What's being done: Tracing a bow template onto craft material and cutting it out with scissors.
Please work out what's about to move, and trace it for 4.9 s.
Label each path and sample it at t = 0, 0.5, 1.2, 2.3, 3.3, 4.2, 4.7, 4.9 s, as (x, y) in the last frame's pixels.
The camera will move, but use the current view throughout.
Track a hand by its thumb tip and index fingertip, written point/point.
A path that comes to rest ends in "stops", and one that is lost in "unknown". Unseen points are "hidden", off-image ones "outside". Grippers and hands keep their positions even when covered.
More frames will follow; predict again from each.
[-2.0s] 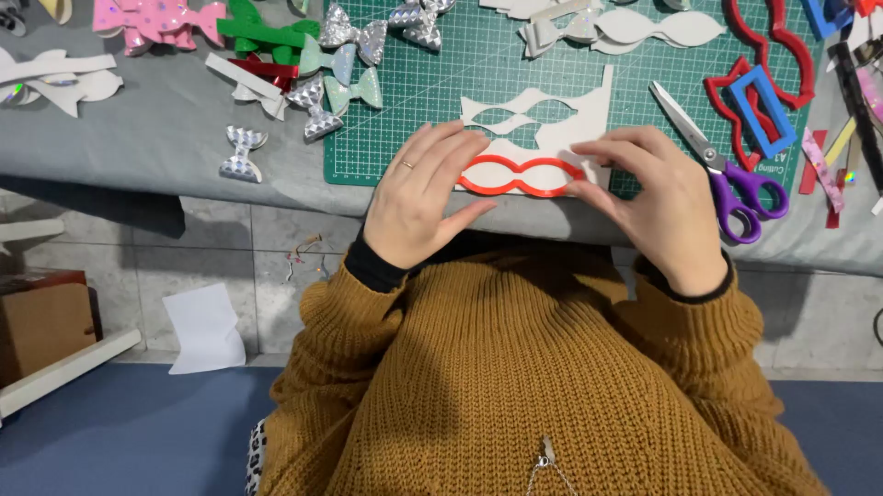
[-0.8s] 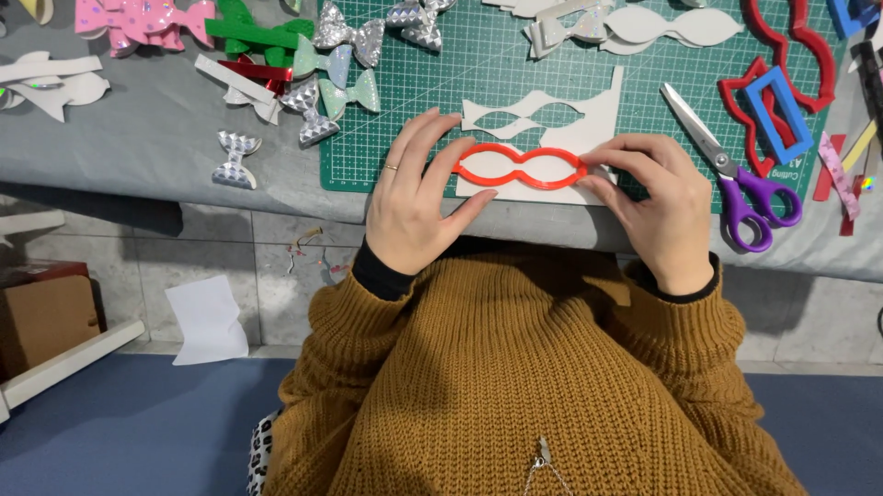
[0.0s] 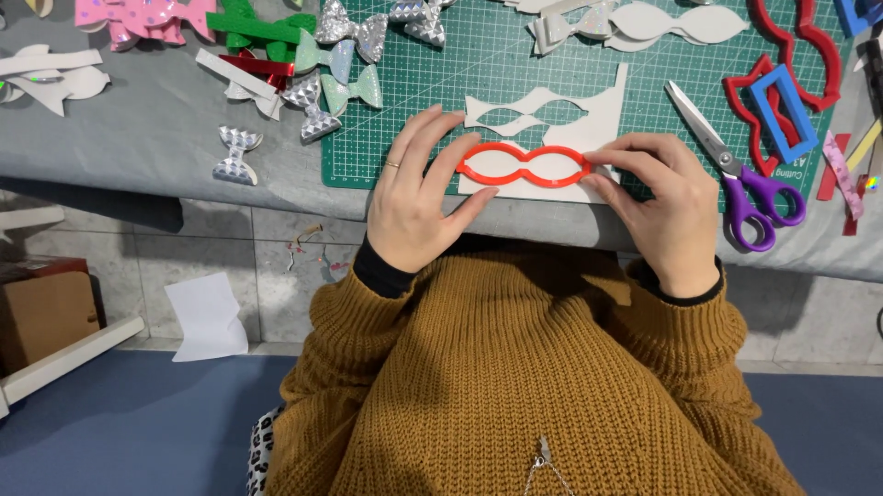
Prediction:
orange-red bow template: (524, 165) (524, 165) (524, 165) (523, 184) (603, 134) (616, 160) outside (882, 167)
white craft sheet with cutouts: (559, 135) (559, 135) (559, 135) (559, 135) (550, 164) (559, 178) (579, 195) (580, 198)
left hand: (487, 189)/(472, 140) (483, 198)/(474, 164) (471, 199)/(468, 170) (475, 200)/(468, 165) (531, 261)/(549, 224) (522, 253)/(540, 229) (485, 242)/(515, 220) (483, 242)/(515, 221)
right hand: (588, 181)/(597, 154) (588, 178)/(597, 152) (586, 179)/(596, 154) (585, 195)/(600, 172) (645, 187)/(671, 178) (641, 214)/(672, 208) outside (859, 229)/outside

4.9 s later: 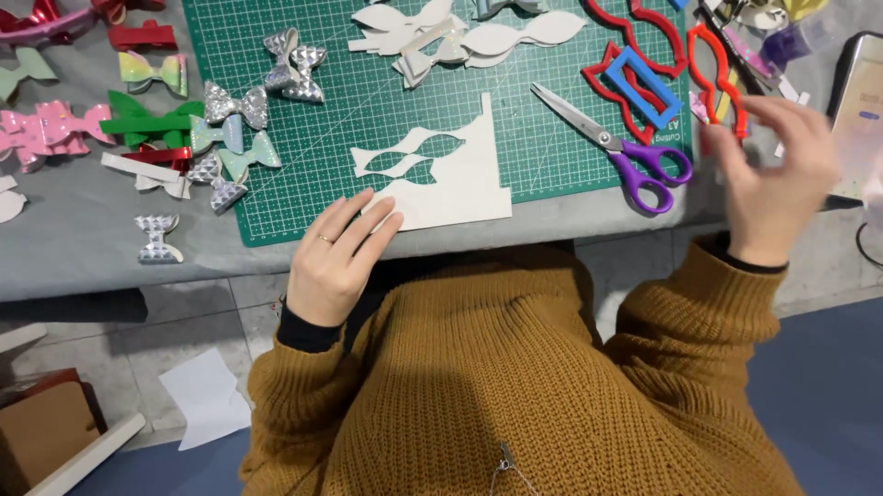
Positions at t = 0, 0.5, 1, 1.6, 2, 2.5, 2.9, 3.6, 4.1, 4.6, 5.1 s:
blue rectangular template: (643, 87) (656, 90) (745, 62) (683, 111) (601, 135) (589, 138) (584, 135) (426, 170) (416, 172) stops
white craft sheet with cutouts: (444, 176) (447, 175) (450, 170) (446, 162) (446, 158) (445, 158) (439, 158) (442, 135) (454, 130) stops
left hand: (372, 239)/(393, 212) (369, 247)/(387, 217) (372, 249)/(379, 221) (365, 249)/(374, 218) (363, 250)/(373, 217) (360, 245)/(372, 214) (358, 235)/(350, 215) (376, 214)/(326, 170) (377, 198)/(348, 159) (375, 198)/(348, 162) (370, 190)/(346, 155)
right hand: (720, 144)/(747, 114) (653, 128)/(679, 98) (731, 112)/(737, 133) (657, 183)/(684, 148) (589, 182)/(613, 153) (578, 180)/(596, 146) (575, 175)/(592, 144) (432, 187)/(421, 145) (417, 191)/(413, 139) (422, 191)/(419, 130) (427, 180)/(427, 126)

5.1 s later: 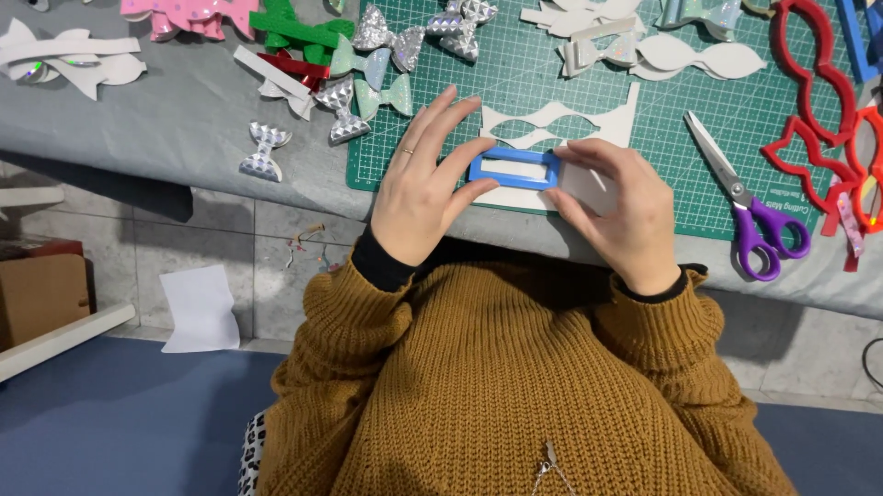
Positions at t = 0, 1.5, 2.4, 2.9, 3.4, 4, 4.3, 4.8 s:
blue rectangular template: (515, 169) (512, 171) (522, 175) (533, 175) (527, 174) stops
black pencil: outside outside outside outside (830, 179) (679, 209) (639, 211) (606, 184)
left hand: (493, 185)/(487, 143) (490, 188)/(483, 148) (511, 193)/(508, 164) (522, 191)/(518, 163) (517, 191)/(511, 168) (519, 194)/(514, 168) (520, 195)/(514, 170) (513, 196)/(514, 171)
right hand: (550, 192)/(578, 141) (548, 192)/(577, 145) (632, 199)/(658, 165) outside unknown

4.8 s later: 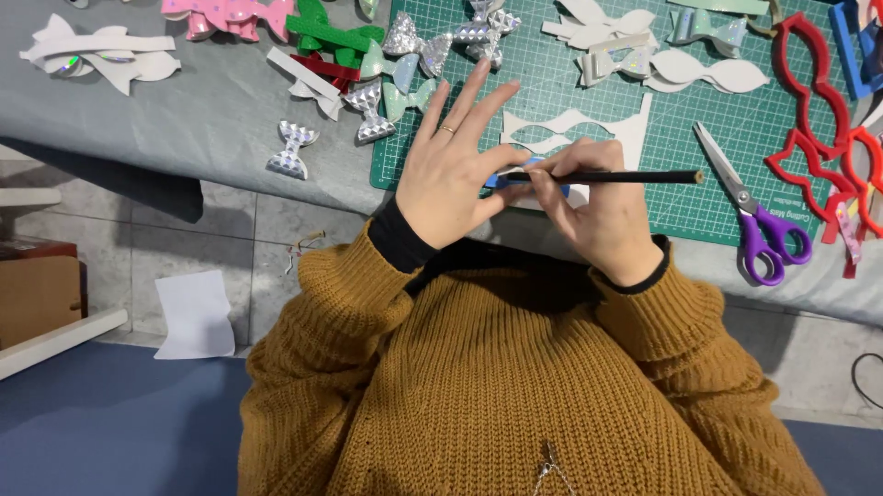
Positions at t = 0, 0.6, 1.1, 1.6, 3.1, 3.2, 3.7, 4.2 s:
black pencil: (602, 176) (636, 194) (629, 193) (623, 192) (626, 193) (626, 193) (626, 193) (692, 200)
right hand: (538, 172)/(571, 163) (576, 179)/(601, 172) (579, 193)/(590, 162) (565, 201)/(579, 165) (567, 201)/(582, 168) (567, 200)/(581, 168) (566, 201)/(581, 169) (640, 188)/(656, 173)

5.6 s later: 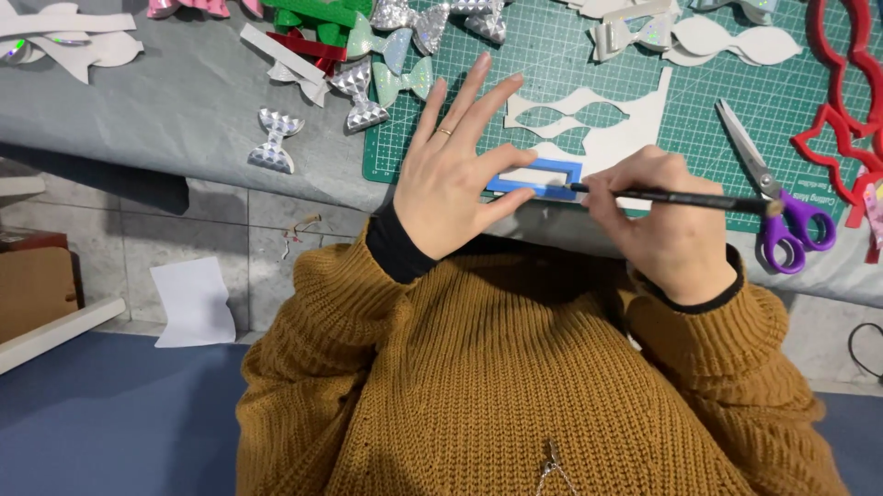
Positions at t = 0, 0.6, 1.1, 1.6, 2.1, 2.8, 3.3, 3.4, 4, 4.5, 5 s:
blue rectangular template: (535, 179) (531, 177) (514, 182) (520, 179) (521, 180) (521, 179) (525, 181) (524, 182) (516, 192) (529, 187) (517, 223)
black pencil: (673, 197) (629, 200) (635, 202) (616, 195) (615, 194) (622, 197) (698, 213) (687, 216) (610, 208) (673, 206) (757, 250)
left hand: (525, 192)/(516, 172) (521, 198)/(517, 163) (506, 209)/(501, 167) (512, 203)/(508, 162) (513, 203)/(509, 164) (513, 201)/(513, 166) (514, 200)/(509, 172) (513, 200)/(508, 172) (513, 204)/(512, 174) (520, 201)/(511, 177) (504, 243)/(506, 203)
right hand: (587, 180)/(624, 172) (598, 182)/(606, 154) (584, 191)/(599, 162) (556, 199)/(572, 157) (558, 197)/(574, 160) (566, 201)/(579, 161) (607, 184)/(646, 184) (595, 183)/(621, 196) (518, 185)/(551, 179) (579, 188)/(615, 181) (681, 208)/(715, 209)

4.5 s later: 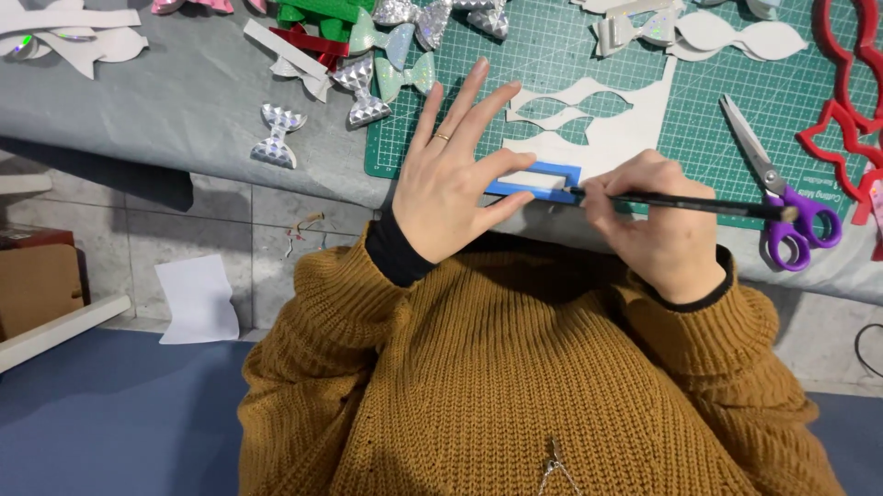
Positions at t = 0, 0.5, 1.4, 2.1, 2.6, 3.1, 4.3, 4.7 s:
blue rectangular template: (535, 182) (523, 218) (589, 184) (579, 183) stops
black pencil: (682, 203) (768, 247) (681, 221) (671, 210) (672, 208) (670, 207) (668, 205) (782, 214)
left hand: (526, 197)/(517, 172) (510, 239)/(512, 198) (567, 218)/(570, 148) (554, 204)/(561, 147) (557, 200)/(559, 155) (555, 203)/(556, 156) (561, 201)/(565, 159) (563, 198)/(564, 165)
right hand: (586, 183)/(622, 177) (690, 204)/(725, 205) (617, 207)/(641, 168) (609, 205)/(617, 171) (606, 204)/(624, 168) (603, 206)/(626, 169) (599, 204)/(628, 163) (683, 185)/(714, 183)

